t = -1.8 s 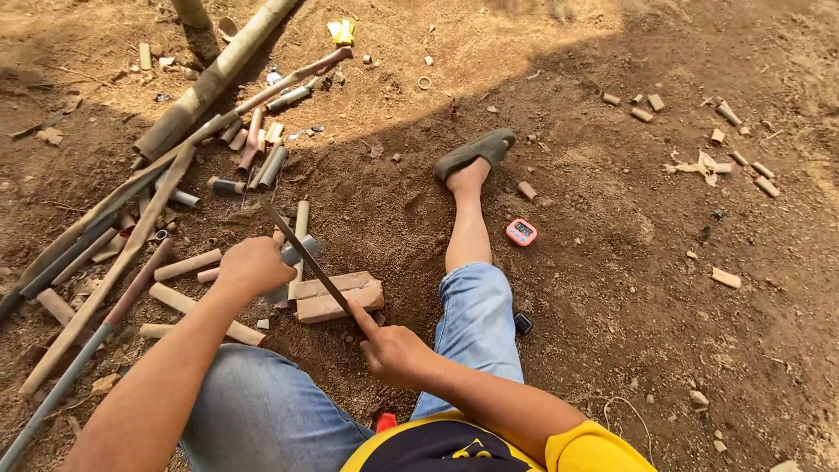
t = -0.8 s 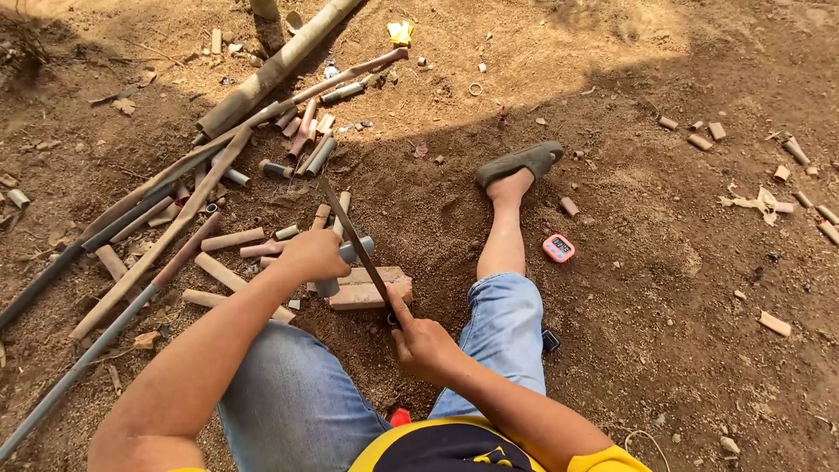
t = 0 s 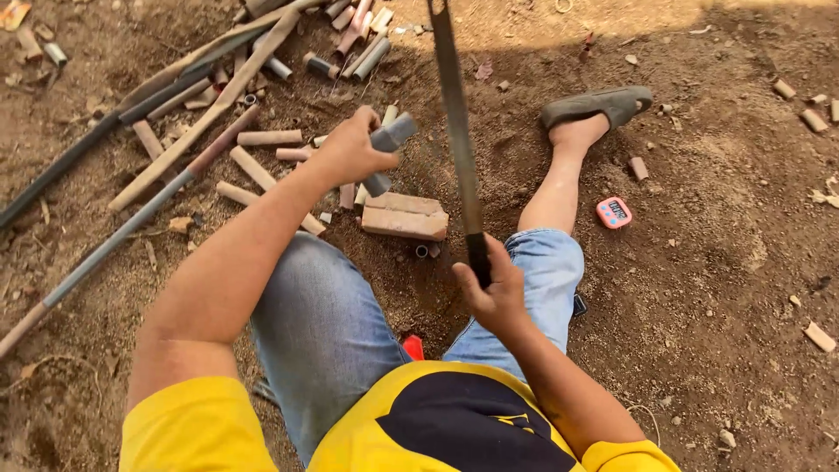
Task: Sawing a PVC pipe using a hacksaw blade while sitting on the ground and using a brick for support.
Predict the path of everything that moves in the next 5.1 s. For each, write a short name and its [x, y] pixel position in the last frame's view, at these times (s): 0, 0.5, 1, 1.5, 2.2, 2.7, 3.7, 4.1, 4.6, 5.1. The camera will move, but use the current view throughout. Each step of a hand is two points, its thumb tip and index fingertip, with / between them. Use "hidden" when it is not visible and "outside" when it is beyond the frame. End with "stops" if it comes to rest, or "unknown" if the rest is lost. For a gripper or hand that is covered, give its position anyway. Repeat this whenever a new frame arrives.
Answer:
gray PVC pipe with fitting: [384, 139] [395, 147] [395, 153] [392, 150] [399, 163] [378, 158] [388, 156] [399, 164] [377, 154] [384, 168]
hacksaw blade with black grip: [459, 138] [459, 158] [424, 184] [420, 190] [420, 184] [410, 190] [419, 201] [420, 183] [407, 196] [410, 188]
left hand: [404, 163]/[380, 135] [393, 169]/[394, 153] [397, 176]/[400, 155] [395, 170]/[393, 149] [403, 187]/[402, 174] [374, 179]/[370, 162] [379, 172]/[376, 164] [385, 177]/[386, 161] [371, 165]/[359, 148] [377, 175]/[366, 161]
right hand: [459, 266]/[468, 233] [466, 281]/[449, 253] [463, 270]/[441, 260] [455, 273]/[434, 275] [454, 262]/[431, 268] [448, 259]/[430, 278] [447, 261]/[426, 276] [456, 260]/[433, 270] [442, 269]/[423, 277] [443, 267]/[424, 275]

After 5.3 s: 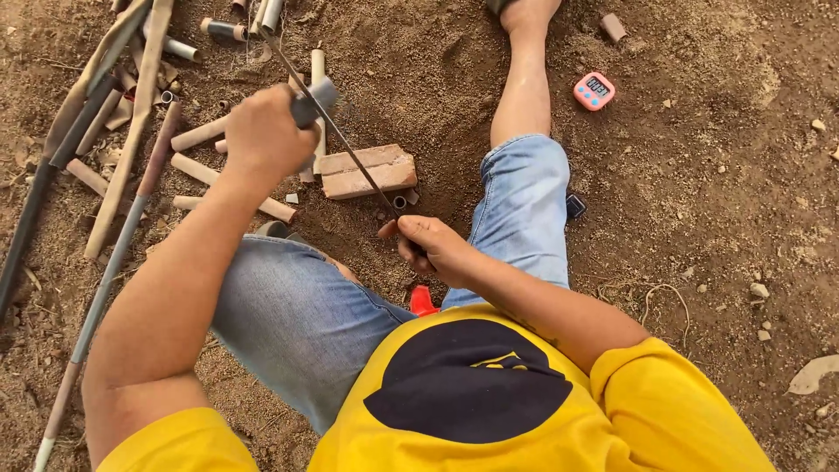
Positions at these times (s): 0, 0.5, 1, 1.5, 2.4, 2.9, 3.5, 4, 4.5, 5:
gray PVC pipe with fitting: [304, 110] [326, 108] [330, 89] [332, 103] [316, 83] [323, 88] [322, 87] [335, 94] stops
hacksaw blade with black grip: [336, 131] [360, 134] [358, 101] [370, 77] [384, 61] [354, 99] [348, 115] [352, 90] [358, 88] [358, 86]
left hand: [301, 117]/[290, 115] [321, 116]/[309, 113] [329, 103]/[320, 95] [336, 130]/[332, 121] [314, 106]/[294, 76] [322, 109]/[312, 96] [322, 104]/[312, 92] [332, 116]/[326, 99] [334, 114]/[327, 110] [345, 117]/[339, 101]
right hand: [402, 220]/[383, 237] [424, 217]/[407, 230] [429, 198]/[408, 204] [442, 209]/[435, 187] [429, 188]/[415, 177] [428, 185]/[406, 183] [412, 199]/[401, 213] [427, 189]/[411, 201] [427, 194]/[407, 205] [429, 194]/[419, 164]

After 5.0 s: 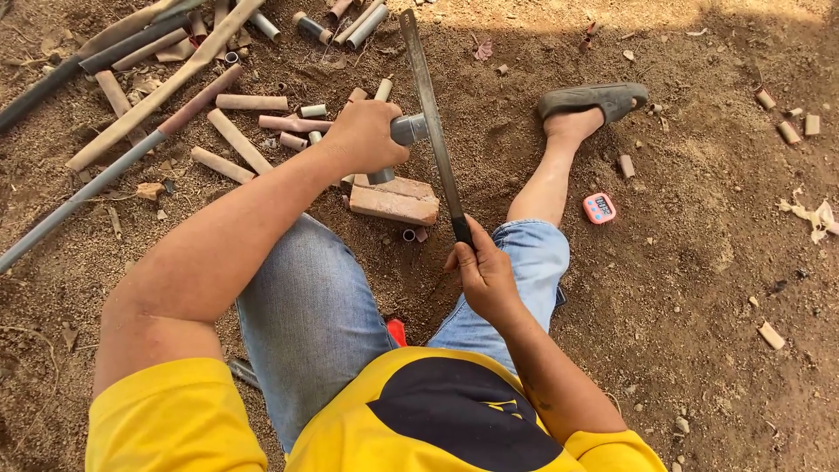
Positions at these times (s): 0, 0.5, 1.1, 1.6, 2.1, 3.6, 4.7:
gray PVC pipe with fitting: [401, 131] [400, 129] [397, 125] [390, 128] [374, 122] [372, 98] [386, 111]
hacksaw blade with black grip: [437, 134] [424, 139] [420, 137] [408, 132] [402, 150] [392, 129] [436, 107]
left hand: [401, 152]/[399, 137] [403, 154]/[397, 135] [408, 148]/[400, 130] [390, 153]/[383, 136] [364, 134]/[359, 122] [360, 115]/[353, 108] [389, 128]/[374, 110]
right hand: [463, 243]/[460, 215] [456, 246]/[458, 202] [454, 251]/[453, 205] [441, 254]/[438, 203] [436, 256]/[437, 213] [426, 226]/[417, 211] [448, 226]/[443, 207]

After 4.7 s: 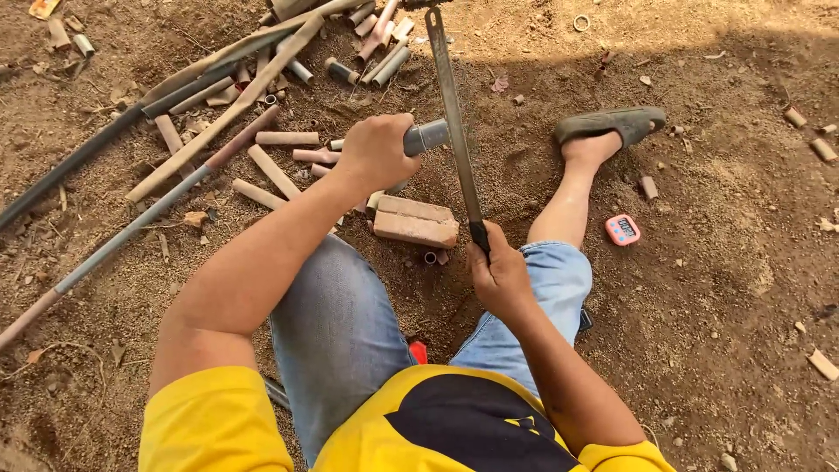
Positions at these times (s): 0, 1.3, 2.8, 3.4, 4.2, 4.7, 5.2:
gray PVC pipe with fitting: [413, 140] [405, 148] [410, 146] [419, 156] [409, 142] [423, 158] [420, 149]
hacksaw blade with black grip: [458, 134] [425, 149] [436, 187] [442, 191] [433, 176] [440, 187] [436, 170]
left hand: [416, 156]/[402, 140] [405, 162]/[391, 151] [410, 160]/[398, 146] [416, 172]/[406, 154] [407, 160]/[397, 147] [416, 171]/[410, 158] [415, 165]/[405, 153]
right hand: [473, 244]/[468, 226] [455, 252]/[454, 228] [468, 243]/[443, 244] [468, 245]/[444, 249] [468, 250]/[442, 256] [468, 244]/[448, 262] [466, 236]/[449, 261]

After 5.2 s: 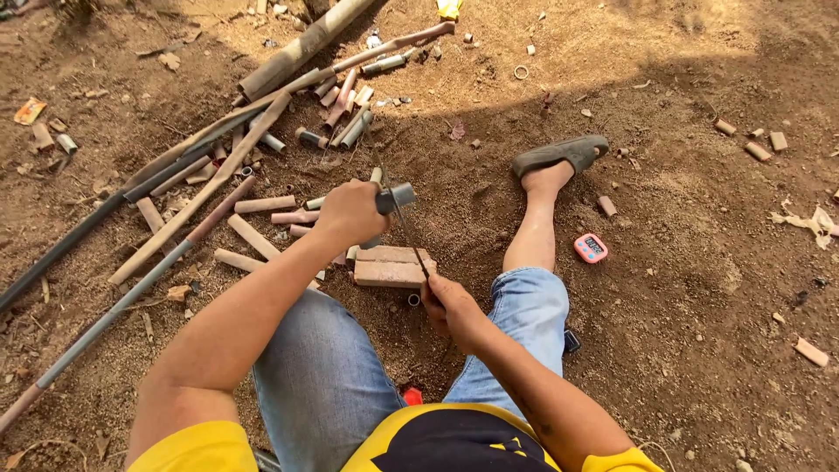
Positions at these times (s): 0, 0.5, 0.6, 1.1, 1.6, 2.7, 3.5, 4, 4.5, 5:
gray PVC pipe with fitting: [385, 202] [365, 188] [368, 190] [383, 204] [377, 196] [380, 200] [380, 201] [392, 207] [368, 191] [369, 204]
hacksaw blade with black grip: [400, 218] [396, 235] [398, 233] [407, 229] [400, 223] [402, 223] [401, 226] [407, 214] [403, 240] [399, 233]
left hand: [382, 216]/[373, 207] [365, 204]/[354, 194] [368, 207]/[357, 197] [382, 218]/[368, 207] [377, 209]/[364, 198] [380, 216]/[371, 205] [377, 216]/[368, 205] [390, 222]/[381, 211] [372, 208]/[363, 200] [371, 220]/[362, 205]
right hand: [436, 274]/[423, 300] [436, 293]/[424, 316] [437, 291]/[425, 316] [442, 276]/[426, 300] [440, 280]/[425, 303] [438, 278]/[423, 299] [439, 281]/[423, 300] [445, 272]/[427, 293] [439, 285]/[428, 309] [434, 279]/[419, 301]

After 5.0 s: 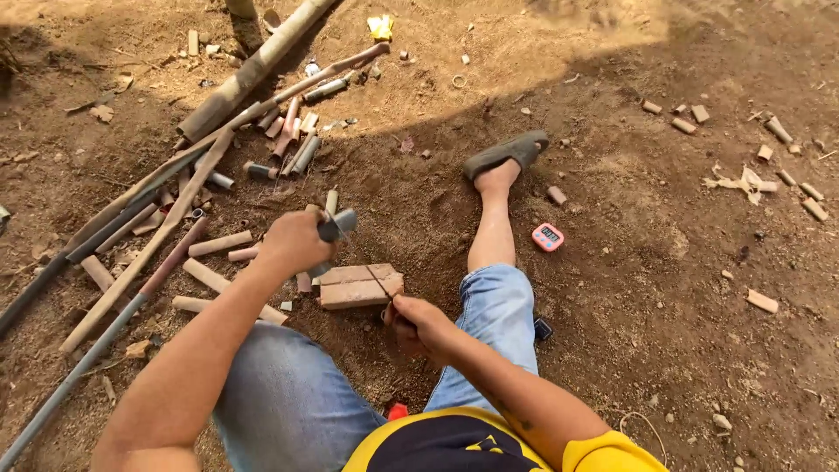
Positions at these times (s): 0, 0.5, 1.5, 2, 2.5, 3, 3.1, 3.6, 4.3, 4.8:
gray PVC pipe with fitting: [328, 229] [322, 213] [314, 201] [323, 207] [333, 209] [332, 209] [332, 210] [321, 231] [317, 236] [326, 249]
hacksaw blade with black grip: [358, 254] [376, 261] [472, 273] [474, 263] [355, 217] [352, 218] [346, 220] [338, 231] [335, 236] [339, 238]
left hand: [331, 245]/[321, 231] [321, 228]/[315, 208] [319, 207]/[309, 196] [329, 216]/[319, 204] [334, 220]/[326, 213] [333, 222]/[324, 211] [334, 222]/[323, 211] [318, 236]/[314, 228] [308, 249]/[304, 242] [315, 260]/[308, 254]
right hand: [398, 295]/[386, 319] [413, 338]/[409, 348] [480, 366]/[470, 358] [489, 359]/[481, 337] [417, 302]/[403, 261] [410, 301]/[397, 261] [407, 304]/[389, 265] [397, 322]/[382, 276] [391, 332]/[381, 282] [391, 326]/[379, 278]

